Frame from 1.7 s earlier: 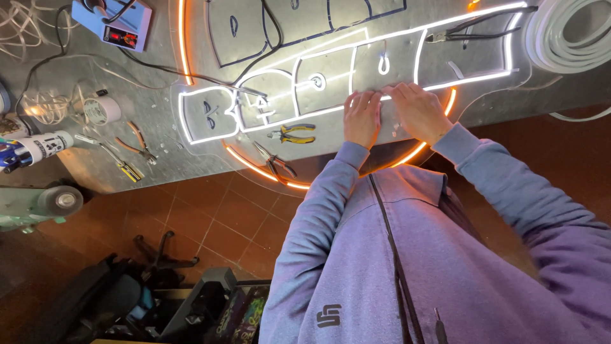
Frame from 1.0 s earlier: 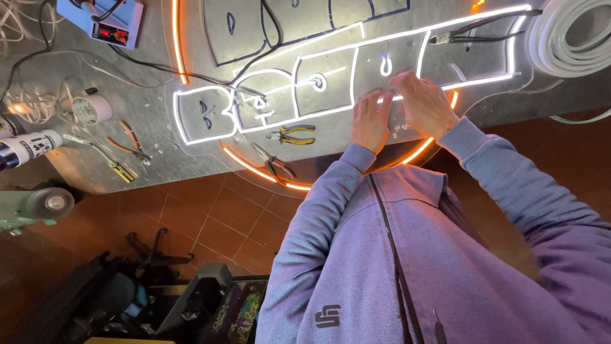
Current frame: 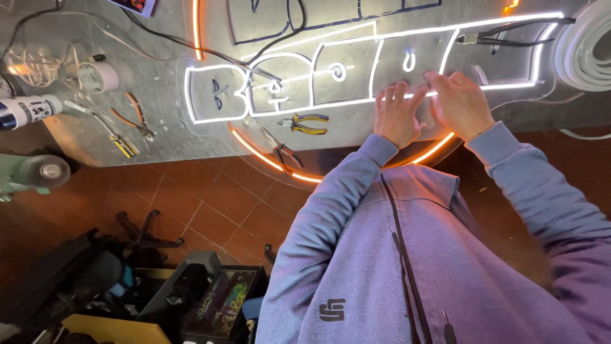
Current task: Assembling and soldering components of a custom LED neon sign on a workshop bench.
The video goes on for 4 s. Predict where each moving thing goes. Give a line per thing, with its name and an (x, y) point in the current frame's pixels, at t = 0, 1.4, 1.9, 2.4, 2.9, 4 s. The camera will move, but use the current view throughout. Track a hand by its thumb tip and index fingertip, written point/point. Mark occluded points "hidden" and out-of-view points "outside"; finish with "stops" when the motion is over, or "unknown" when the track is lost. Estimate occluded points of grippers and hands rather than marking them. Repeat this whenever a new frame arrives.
left hand: (413, 121)/(425, 90) (376, 149)/(375, 122) (417, 125)/(416, 92) (428, 124)/(431, 89) (422, 125)/(428, 94) (420, 114)/(415, 92)
right hand: (436, 98)/(429, 80) (411, 93)/(393, 98) (436, 98)/(439, 80) (401, 81)/(399, 66) outside (374, 89)/(372, 81)

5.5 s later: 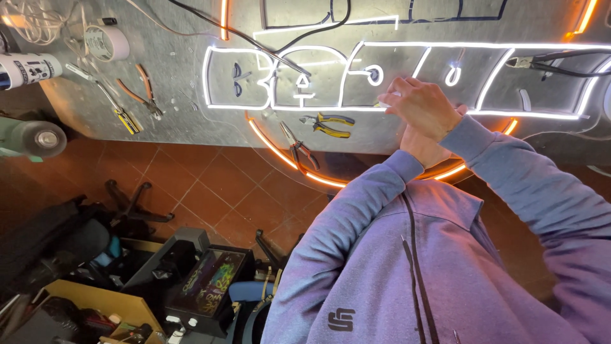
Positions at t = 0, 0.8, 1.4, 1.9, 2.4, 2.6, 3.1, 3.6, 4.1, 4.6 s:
small glue bottle with yellow tip: (390, 97) (492, 11) (502, 12) stops
left hand: (449, 141)/(450, 121) (445, 137)/(458, 109) (441, 138)/(457, 110) (445, 137)/(450, 114) (445, 129)/(457, 119) (443, 137)/(459, 116) (444, 138)/(456, 112) (445, 143)/(459, 110) (447, 134)/(460, 112) (446, 133)/(457, 113)
right hand: (386, 107)/(384, 98) (473, 23)/outside (479, 31)/(507, 5) (389, 122)/(388, 109) (395, 120)/(385, 107) (386, 120)/(381, 112) (381, 117)/(374, 109) (378, 123)/(362, 107) (379, 145)/(363, 106) (382, 138)/(364, 104)

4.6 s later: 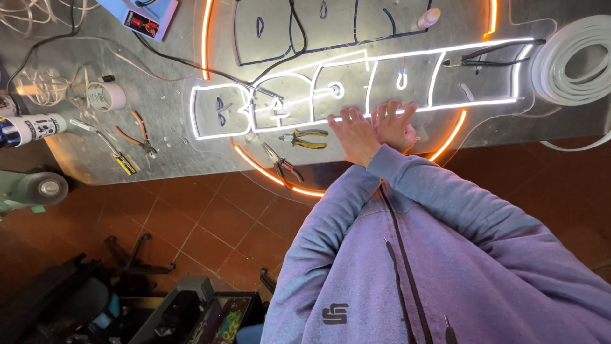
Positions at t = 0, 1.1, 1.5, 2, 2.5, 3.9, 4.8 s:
right hand: (354, 143)/(331, 114) (348, 146)/(320, 120) (350, 150)/(324, 115) (351, 148)/(324, 114) (349, 135)/(336, 113) (353, 135)/(345, 118) (356, 138)/(344, 115)

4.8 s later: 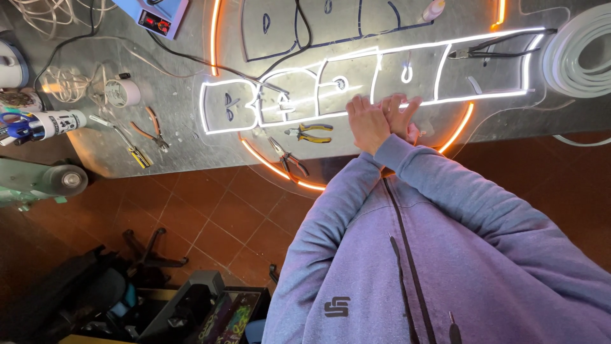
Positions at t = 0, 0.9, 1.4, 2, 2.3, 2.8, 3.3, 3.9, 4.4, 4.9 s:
left hand: (410, 129)/(417, 103) (411, 129)/(418, 103) (413, 130)/(417, 110) (371, 153)/(370, 145) (410, 135)/(406, 132) (415, 127)/(406, 133) (410, 127)/(407, 125) (412, 128)/(405, 135) (414, 128)/(409, 128) (415, 129)/(408, 127)
right hand: (364, 133)/(353, 109) (365, 132)/(353, 108) (367, 133)/(355, 108) (368, 132)/(356, 109) (366, 125)/(355, 109) (368, 104)/(357, 108) (362, 105)/(354, 105) (374, 108)/(357, 108) (376, 106)/(357, 105) (362, 109)/(353, 102)

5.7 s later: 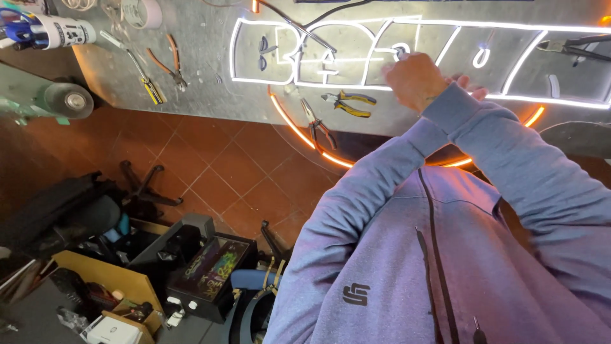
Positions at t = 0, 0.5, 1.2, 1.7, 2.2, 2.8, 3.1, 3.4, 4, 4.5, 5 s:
red and black needle-nose pliers: (316, 124) (322, 116) (416, 18) (438, 30) stops
left hand: (483, 109)/(484, 85) (481, 128)/(493, 92) (491, 121)/(488, 87) (482, 120)/(486, 88) (483, 119)/(491, 86) (485, 122)/(490, 87) (481, 121)/(496, 79) (482, 122)/(497, 85) (476, 104)/(494, 80) (470, 92)/(487, 80) (471, 88)/(475, 83)
right hand: (399, 81)/(399, 76) (317, 131)/(320, 131) (402, 25)/outside (432, 32)/outside (433, 33)/outside (429, 20)/outside (484, 10)/outside (521, 72)/(530, 59) (511, 93)/(512, 84) (520, 89)/(506, 85) (497, 104)/(496, 82)

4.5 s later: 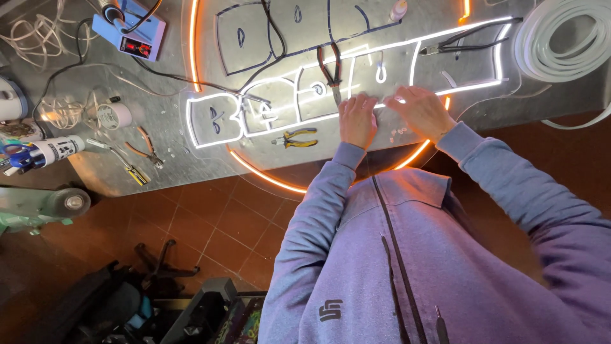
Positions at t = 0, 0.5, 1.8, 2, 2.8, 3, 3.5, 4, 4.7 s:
left hand: (368, 115)/(376, 102) (367, 112)/(368, 107) (366, 111)/(371, 103) (365, 112)/(369, 103) (369, 119)/(373, 99) (368, 120)/(375, 99) (381, 123)/(389, 99) (380, 120)/(390, 102) (385, 124)/(390, 100)
right hand: (401, 102)/(389, 103) (394, 117)/(385, 102) (385, 113)/(378, 104) (384, 116)/(376, 105) (381, 114)/(374, 102) (386, 114)/(379, 100) (389, 117)/(387, 97) (402, 111)/(404, 86) (403, 110)/(397, 93)

